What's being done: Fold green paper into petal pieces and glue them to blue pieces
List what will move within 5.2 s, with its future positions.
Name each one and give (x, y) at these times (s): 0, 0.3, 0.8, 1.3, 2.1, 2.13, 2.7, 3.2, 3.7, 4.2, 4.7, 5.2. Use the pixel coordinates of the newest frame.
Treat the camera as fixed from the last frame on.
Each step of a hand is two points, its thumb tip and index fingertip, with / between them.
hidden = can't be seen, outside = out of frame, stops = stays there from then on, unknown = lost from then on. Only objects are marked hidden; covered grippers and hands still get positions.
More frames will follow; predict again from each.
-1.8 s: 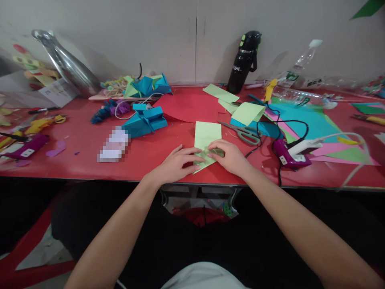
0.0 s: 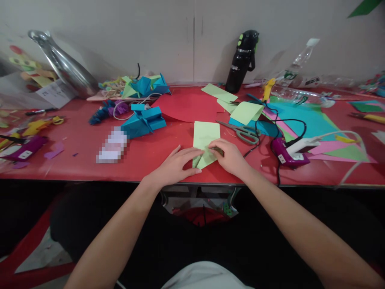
light green folded paper: (206, 146) (206, 145) (206, 146) (206, 146) (210, 152) (211, 153) (198, 156) (198, 157) (197, 157) (198, 156) (195, 156) (210, 167)
left hand: (202, 171)/(205, 153) (202, 170)/(200, 145) (201, 171)/(200, 147) (202, 170)/(200, 148) (177, 167)/(193, 169) (177, 167)/(191, 168) (184, 158)/(185, 154) (181, 163)/(197, 160) (200, 167)/(199, 157) (198, 167)/(203, 156) (200, 170)/(199, 155) (202, 165)/(204, 154)
right hand: (210, 151)/(207, 151) (199, 165)/(206, 142) (215, 151)/(221, 136) (203, 162)/(211, 141) (202, 171)/(209, 148) (200, 172)/(207, 150) (219, 186)/(207, 160) (218, 169)/(212, 170) (202, 165)/(203, 154) (206, 165)/(205, 157) (207, 166)/(208, 146) (221, 149)/(212, 139)

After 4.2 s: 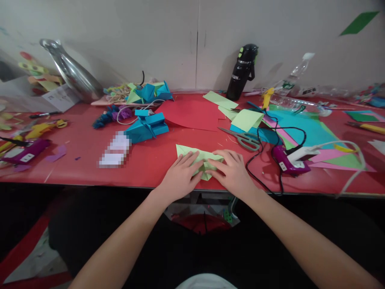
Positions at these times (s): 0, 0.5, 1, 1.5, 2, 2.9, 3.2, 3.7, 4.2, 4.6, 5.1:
light green folded paper: (200, 162) (198, 162) (212, 173) stops
left hand: (201, 173)/(206, 162) (202, 176)/(202, 161) (205, 171)/(206, 159) (206, 172)/(201, 150) (206, 173)/(202, 147) (206, 171)/(207, 153) (207, 172)/(209, 151) (206, 171)/(200, 143) (208, 166)/(208, 151) (213, 167)/(210, 150) (213, 168)/(207, 148)
right hand: (209, 171)/(208, 163) (210, 172)/(211, 152) (223, 155)/(214, 145) (212, 165)/(207, 155) (210, 166)/(206, 156) (215, 160)/(209, 155) (217, 159)/(209, 154) (216, 159)/(209, 154) stops

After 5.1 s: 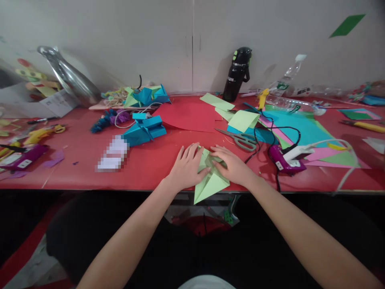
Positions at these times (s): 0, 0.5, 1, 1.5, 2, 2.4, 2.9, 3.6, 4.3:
right hand: (212, 163)/(208, 156) (216, 158)/(211, 148) (219, 158)/(207, 149) (215, 164)/(205, 155) stops

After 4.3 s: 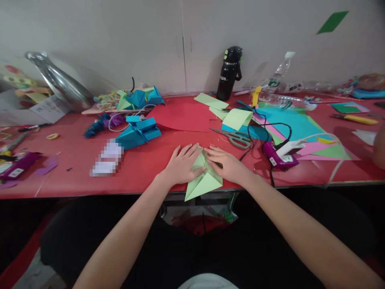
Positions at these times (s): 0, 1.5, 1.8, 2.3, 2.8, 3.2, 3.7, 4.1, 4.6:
left hand: (206, 168)/(203, 148) (205, 168)/(204, 149) (205, 167)/(204, 149) (205, 165)/(204, 149) (204, 168)/(206, 153) (203, 168)/(206, 156) (203, 168)/(207, 154) (203, 167)/(206, 153) (202, 167)/(205, 151)
right hand: (209, 162)/(201, 158) (209, 161)/(203, 150) (215, 159)/(209, 158) (210, 175)/(211, 162) (208, 179)/(205, 160) (211, 178)/(206, 161) (213, 172)/(207, 160) (215, 169)/(207, 162) (214, 168)/(207, 162)

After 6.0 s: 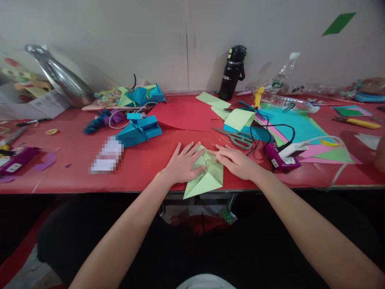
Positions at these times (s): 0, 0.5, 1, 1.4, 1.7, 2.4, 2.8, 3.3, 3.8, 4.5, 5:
light green folded paper: (204, 172) (204, 171) (204, 160) (205, 138) (201, 141) (203, 143) (204, 143) (202, 145) (196, 155) stops
left hand: (206, 167)/(206, 149) (205, 167)/(206, 149) (199, 153)/(196, 142) (181, 141)/(173, 134) (192, 150)/(191, 146) (192, 150)/(191, 149) (193, 152)/(191, 150) (192, 153)/(188, 149) (189, 161)/(189, 151) (204, 183)/(213, 166) (209, 186)/(214, 170)
right hand: (217, 158)/(209, 160) (219, 156)/(219, 158) (215, 153)/(223, 154) (220, 147)/(226, 150) (213, 152)/(214, 153) (214, 149)/(212, 154) (213, 153)/(211, 150) (212, 153)/(210, 152) (209, 157)/(215, 162) (209, 157)/(222, 140) (209, 155)/(221, 140)

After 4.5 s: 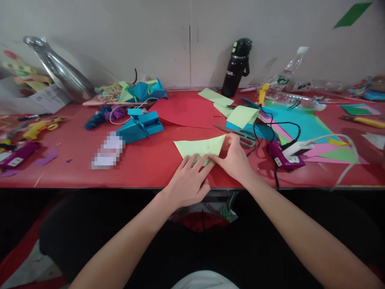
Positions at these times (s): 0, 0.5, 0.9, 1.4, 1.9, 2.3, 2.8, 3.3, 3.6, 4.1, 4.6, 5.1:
light green folded paper: (200, 151) (199, 152) (198, 153) (199, 153) (198, 154) (198, 153) (199, 152) (198, 153) (198, 153) (195, 148) (187, 147) (195, 150)
left hand: (205, 180)/(215, 164) (210, 184)/(215, 167) (211, 185)/(216, 168) (211, 186)/(216, 167) (211, 187)/(216, 167) (210, 189)/(215, 167) (192, 170)/(198, 158) (183, 158)/(181, 156) (188, 159)/(179, 143) (180, 148)/(182, 145) (173, 140)/(173, 145) (180, 141)/(181, 145)
right hand: (211, 154)/(225, 137) (211, 152)/(224, 137) (219, 145)/(226, 134) (227, 141)/(226, 132) (213, 159)/(214, 143) (218, 152)/(224, 138) (212, 161)/(208, 151) (207, 167)/(205, 156) (206, 168)/(204, 151) (204, 167)/(205, 154) (206, 171)/(208, 175) (213, 153)/(212, 145)

